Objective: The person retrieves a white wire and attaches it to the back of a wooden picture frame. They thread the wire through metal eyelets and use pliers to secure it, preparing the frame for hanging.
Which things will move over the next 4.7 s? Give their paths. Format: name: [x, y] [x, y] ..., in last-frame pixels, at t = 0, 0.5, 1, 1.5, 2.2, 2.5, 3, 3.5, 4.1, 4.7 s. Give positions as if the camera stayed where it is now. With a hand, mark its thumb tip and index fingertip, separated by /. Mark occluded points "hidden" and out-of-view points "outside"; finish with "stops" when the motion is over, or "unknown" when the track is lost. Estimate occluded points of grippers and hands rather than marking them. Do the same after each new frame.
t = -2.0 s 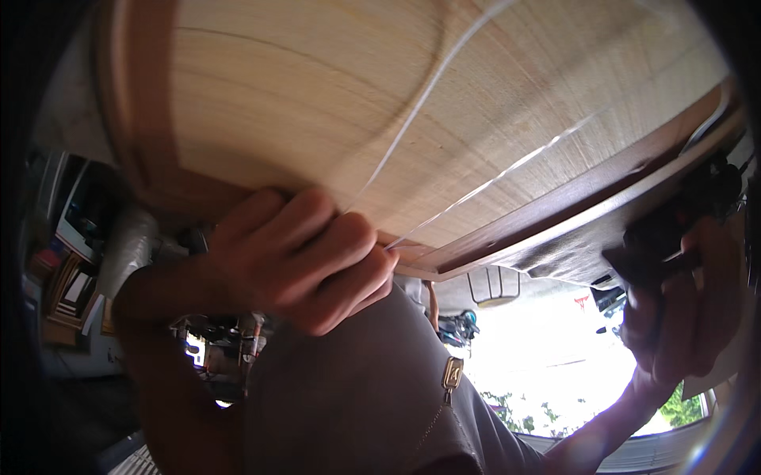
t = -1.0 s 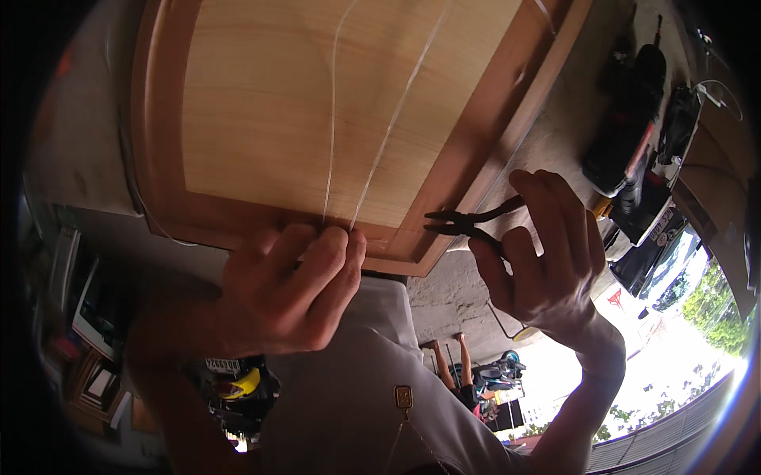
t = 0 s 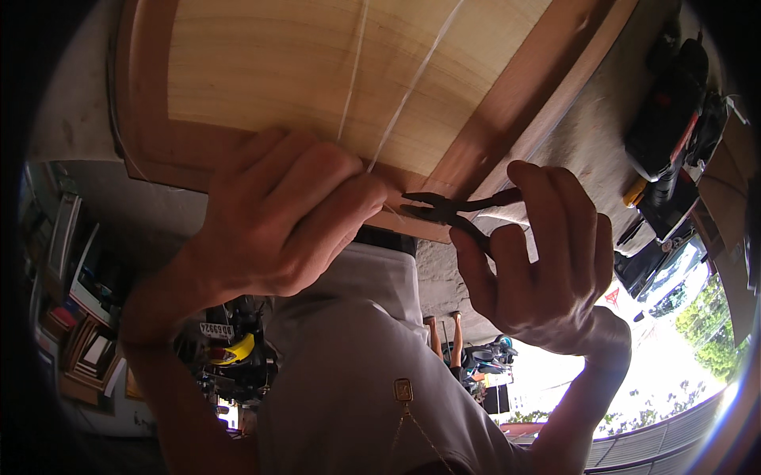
red-handled pliers: [453, 211] [458, 228] [452, 221] [447, 221] [441, 211] [445, 207] [465, 209] [537, 202] [579, 153] [579, 153]
white hanging wire: [416, 80] [419, 83] [425, 85] [432, 87] [444, 91] [454, 117] [458, 117] [428, 83] [407, 77] [419, 67]
left hand: [361, 204]/[363, 188] [354, 200]/[365, 187] [359, 193]/[361, 190] [355, 196]/[360, 191] [336, 196]/[352, 206] [329, 206]/[329, 223] [327, 213]/[328, 222] [354, 202]/[356, 197] [357, 192]/[366, 181] [378, 143]/[391, 108]
right hand: [459, 221]/[518, 245] [467, 239]/[528, 260] [465, 233]/[524, 257] [467, 230]/[524, 254] [451, 235]/[537, 237] [461, 236]/[551, 232] [477, 226]/[567, 230] [528, 210]/[582, 225] [382, 204]/[394, 181] [366, 200]/[388, 191]

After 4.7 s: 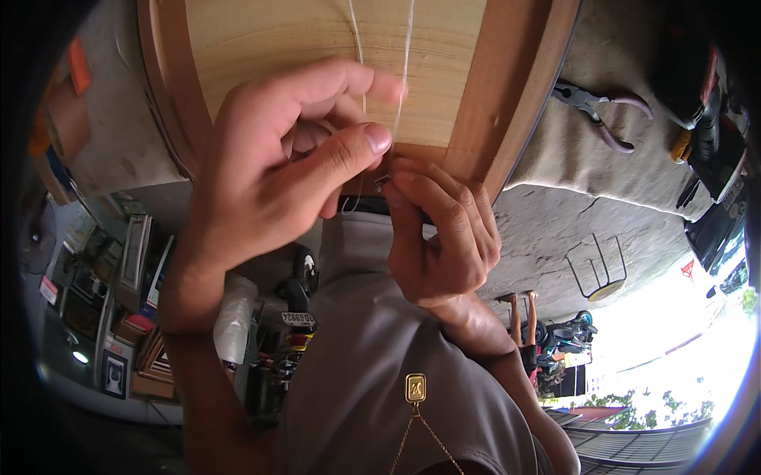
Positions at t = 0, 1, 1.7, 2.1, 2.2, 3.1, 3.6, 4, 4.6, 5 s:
white hanging wire: [407, 57] [380, 65] [362, 59] [359, 62] [361, 61] [377, 67] [358, 58] [346, 51] [366, 67] [378, 73]
left hand: [377, 135]/[392, 100] [359, 154]/[368, 142] [360, 155]/[360, 139] [348, 163]/[354, 143] [348, 163]/[355, 143] [353, 163]/[368, 141] [346, 162]/[356, 141] [350, 161]/[354, 144] [344, 162]/[365, 150] [353, 160]/[370, 142]
right hand: [395, 183]/[406, 173] [388, 196]/[428, 185] [386, 199]/[393, 182] [382, 198]/[437, 157] [383, 197]/[426, 158] [385, 207]/[453, 156] [371, 203]/[443, 151] [362, 190]/[444, 142] [387, 177]/[480, 90] [394, 185]/[420, 134]

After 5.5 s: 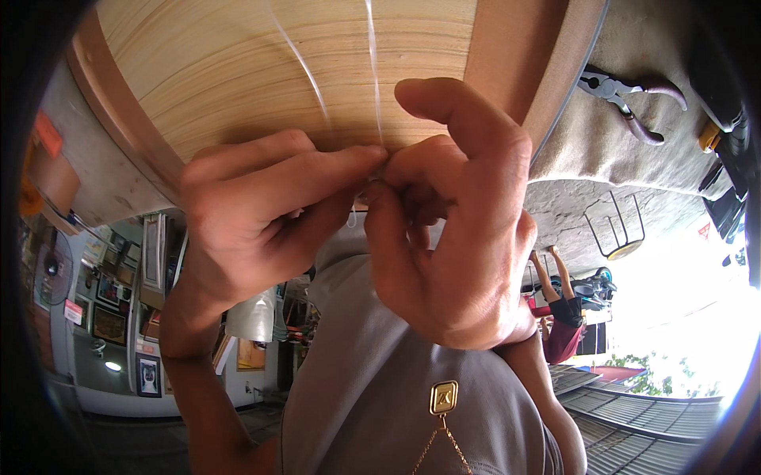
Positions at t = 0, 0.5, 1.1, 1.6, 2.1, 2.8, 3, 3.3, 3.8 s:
white hanging wire: [375, 67] [380, 72] [377, 74] [390, 56] [395, 54] [346, 76] [336, 70] [334, 62] [327, 57]
left hand: [340, 179]/[367, 151] [345, 194]/[357, 185] [350, 186]/[355, 177] [352, 183]/[366, 150] [375, 176]/[374, 165] [354, 192]/[356, 186] [347, 199]/[348, 188] [341, 184]/[340, 173] [342, 156]/[339, 148]
right hand: [392, 183]/[427, 102] [399, 200]/[439, 123] [392, 186]/[391, 172] [399, 172]/[404, 164] [402, 179]/[409, 170] [373, 212]/[439, 164] [370, 206]/[444, 161] [374, 196]/[424, 161] [370, 198]/[444, 148]

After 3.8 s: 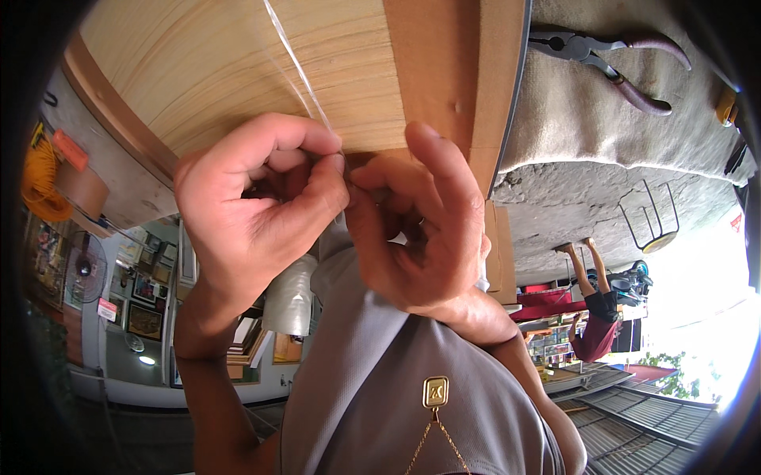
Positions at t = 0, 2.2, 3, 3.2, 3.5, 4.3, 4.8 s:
white hanging wire: [298, 67] [223, 90] [220, 52] [223, 50] [221, 45] [207, 50] [234, 59]
left hand: [328, 154]/[321, 147] [309, 185]/[282, 143] [308, 182]/[212, 71] [299, 180]/[181, 46] [305, 179]/[189, 30] [300, 175]/[155, 70] [289, 189]/[123, 97]
right hand: [359, 192]/[413, 137] [348, 203]/[390, 179] [355, 180]/[384, 122] [357, 185]/[388, 118] [355, 182]/[393, 111] [348, 191]/[430, 150] [351, 187]/[469, 145]

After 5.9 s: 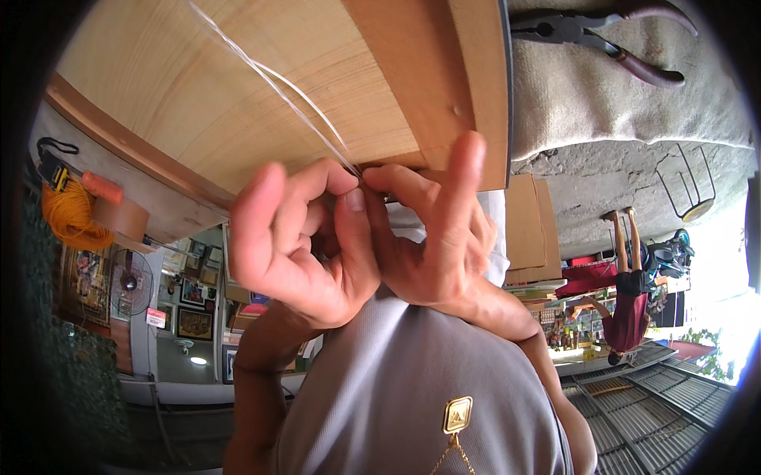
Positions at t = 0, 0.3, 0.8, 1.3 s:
white hanging wire: [268, 78] [260, 65] [236, 34] outside
left hand: [345, 185]/[254, 166] [330, 173]/[357, 159] [351, 167]/[360, 146] [354, 140]/[359, 119]
right hand: [378, 180]/[474, 129] [390, 175]/[465, 117] [372, 174]/[457, 124] [351, 185]/[361, 197]

